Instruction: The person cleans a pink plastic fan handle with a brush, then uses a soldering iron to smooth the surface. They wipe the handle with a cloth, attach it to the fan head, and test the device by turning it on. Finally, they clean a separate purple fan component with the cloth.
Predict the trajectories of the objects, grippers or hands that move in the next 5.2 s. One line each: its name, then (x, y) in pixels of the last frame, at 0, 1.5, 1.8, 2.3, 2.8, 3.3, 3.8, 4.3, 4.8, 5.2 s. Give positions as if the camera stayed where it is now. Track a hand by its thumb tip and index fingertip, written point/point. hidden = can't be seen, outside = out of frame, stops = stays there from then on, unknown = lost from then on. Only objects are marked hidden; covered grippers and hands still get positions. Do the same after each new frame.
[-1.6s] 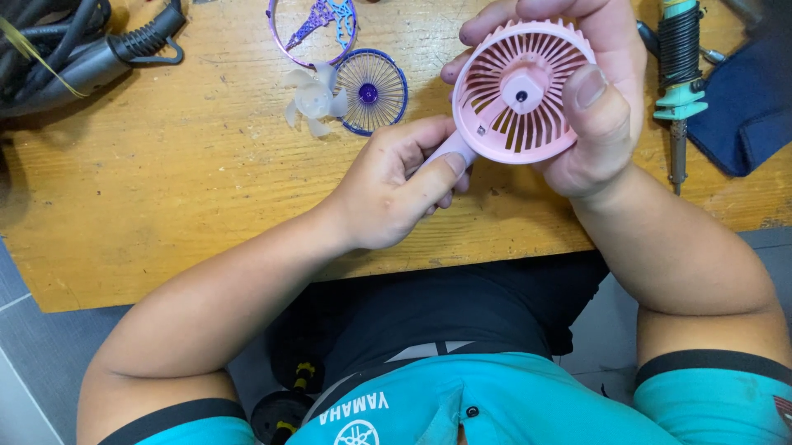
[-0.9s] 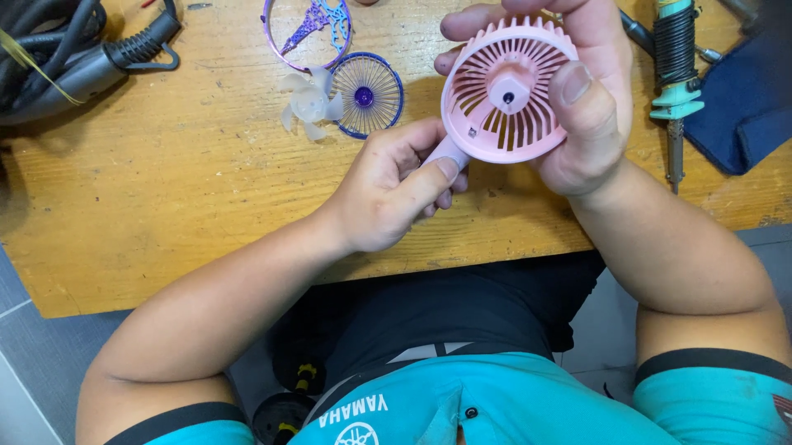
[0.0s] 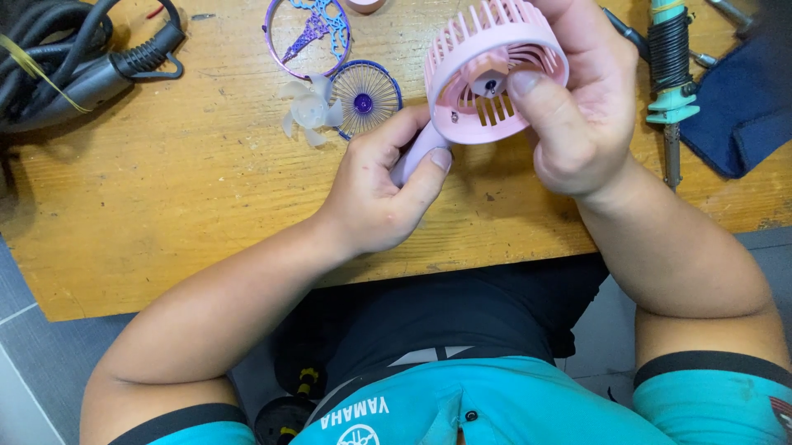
pink handheld fan: (486, 85) (486, 85) (491, 85) (491, 85) (480, 74) (467, 100) (460, 117) (459, 127) (461, 125) (466, 127)
left hand: (444, 153)/(455, 125) (446, 157)/(456, 120) (448, 156)/(460, 115) (451, 154)/(461, 115) (443, 137)/(426, 94) (427, 118)/(448, 142) (432, 133)/(440, 160) (431, 142)/(445, 165) (437, 137)/(446, 160) (434, 147)/(451, 167)
right hand: (516, 74)/(501, 9) (505, 71)/outside (508, 75)/outside (519, 78)/(478, 35) (554, 92)/outside (516, 99)/(484, 4) (500, 123)/(472, 25) (494, 145)/(473, 38) (500, 140)/(479, 34) (510, 135)/(482, 31)

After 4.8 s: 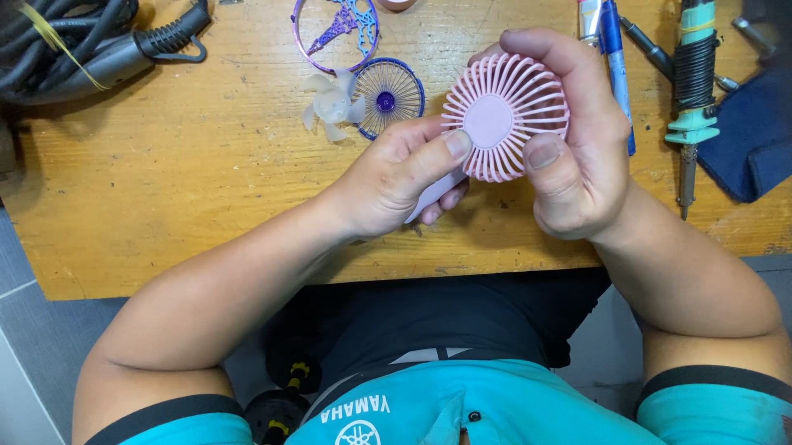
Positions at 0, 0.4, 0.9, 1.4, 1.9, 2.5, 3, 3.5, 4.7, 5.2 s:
pink handheld fan: (491, 130) (496, 132) (495, 114) (517, 112) (527, 102) (534, 104) (522, 142) (516, 164) (483, 62) (484, 69)
left hand: (465, 140)/(469, 164) (462, 150)/(474, 171) (444, 158)/(482, 157) (474, 163)/(496, 172) (476, 155)/(481, 149) (471, 164)/(498, 159) (449, 201)/(477, 194) (439, 216)/(473, 214) (470, 164)/(484, 127) (465, 161)/(485, 131)
right hand: (534, 148)/(518, 40) (546, 143)/(522, 38) (559, 98)/(517, 24) (595, 93)/outside (602, 92)/outside (607, 100)/outside (519, 186)/(544, 107) (550, 168)/(503, 143) (467, 139)/(476, 97) (463, 134)/(473, 90)

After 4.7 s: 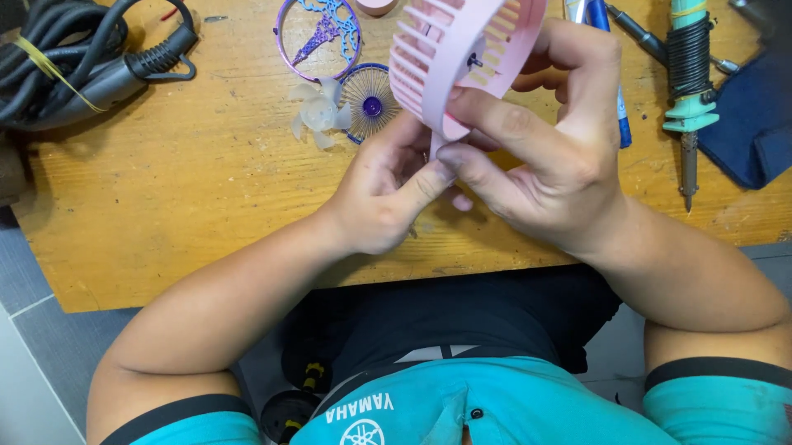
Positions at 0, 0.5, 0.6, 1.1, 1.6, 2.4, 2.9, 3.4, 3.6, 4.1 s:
pink handheld fan: (462, 64) (464, 72) (465, 72) (483, 87) (500, 83) (498, 106) (503, 88) (547, 14) (532, 38) (535, 45)
left hand: (456, 167)/(469, 129) (451, 164)/(471, 132) (451, 165)/(473, 138) (462, 184)/(482, 150) (456, 158)/(466, 114) (450, 153)/(458, 156) (483, 198)/(465, 188) (473, 168)/(455, 89) (469, 159)/(464, 95) (461, 151)/(463, 110)
right hand: (448, 143)/(456, 100) (445, 138)/(453, 93) (446, 144)/(471, 94) (567, 60)/outside (550, 3)/(546, 46) (532, 57)/(530, 39) (521, 68)/(524, 39) (615, 24)/outside (588, 51)/outside (593, 32)/(593, 40)

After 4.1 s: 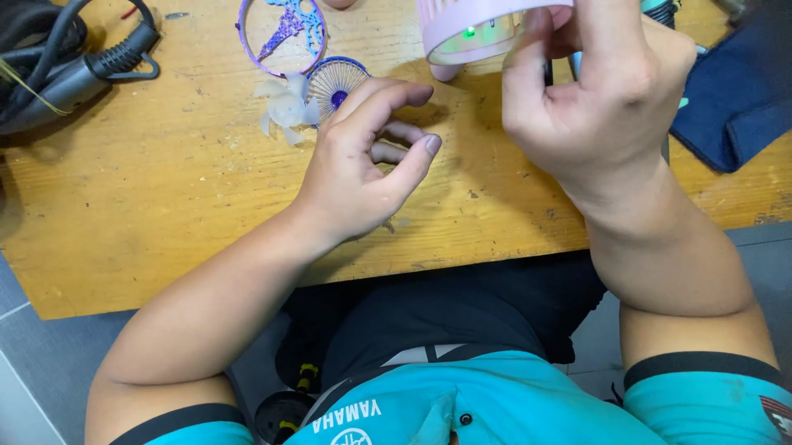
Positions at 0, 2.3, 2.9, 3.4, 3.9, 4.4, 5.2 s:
pink handheld fan: (489, 27) (449, 121) stops
purple spoked fan grille: (337, 94) (337, 94) (371, 108) (371, 132) (445, 217) (460, 193) (483, 158)
navy blue cloth: (735, 101) (735, 101) (735, 101) (754, 73) outside (446, 173) (509, 157)
left hand: (431, 141)/(431, 100) (454, 196)/(418, 186) (384, 155)/(380, 80) (379, 171)/(375, 93) (436, 242)/(465, 164) (412, 188)/(424, 200) (437, 191)/(457, 129)
right hand: (553, 14)/(555, 23) (635, 46)/outside outside (738, 88)/outside outside (469, 244)/(487, 248) (519, 154)/(515, 139)

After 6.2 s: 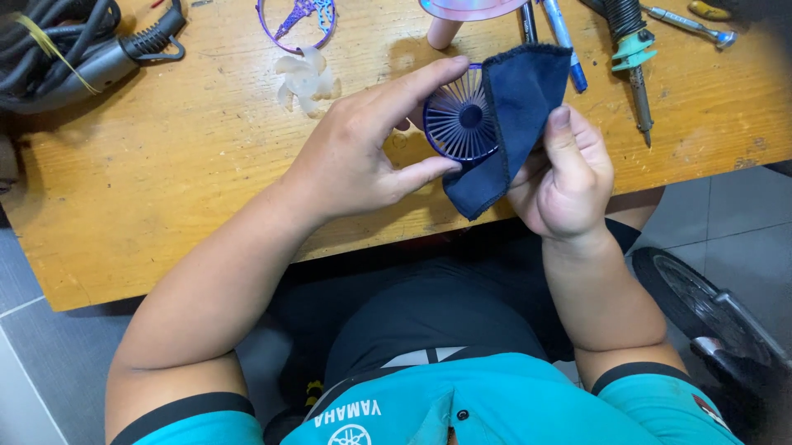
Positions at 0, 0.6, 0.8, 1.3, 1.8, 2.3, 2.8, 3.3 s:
purple spoked fan grille: (469, 114) (459, 134) (481, 135) (482, 113) (484, 92) (476, 112) (464, 114) (452, 131)
navy blue cloth: (511, 126) (494, 127) (473, 150) (487, 110) (481, 132) (462, 144) (474, 148) (444, 164)
left hand: (459, 165)/(456, 64) (451, 175)/(462, 81) (448, 189)/(479, 114) (446, 129)/(451, 125) (427, 122)/(454, 99) (440, 106)/(436, 118) (446, 122)/(455, 113) (433, 133)/(449, 124)
right hand: (560, 112)/(518, 112) (532, 125)/(504, 105) (465, 161)/(465, 129) (487, 102)/(496, 65) (493, 97)/(496, 98) (473, 121)/(481, 117) (487, 123)/(498, 119) (482, 123)/(475, 143)

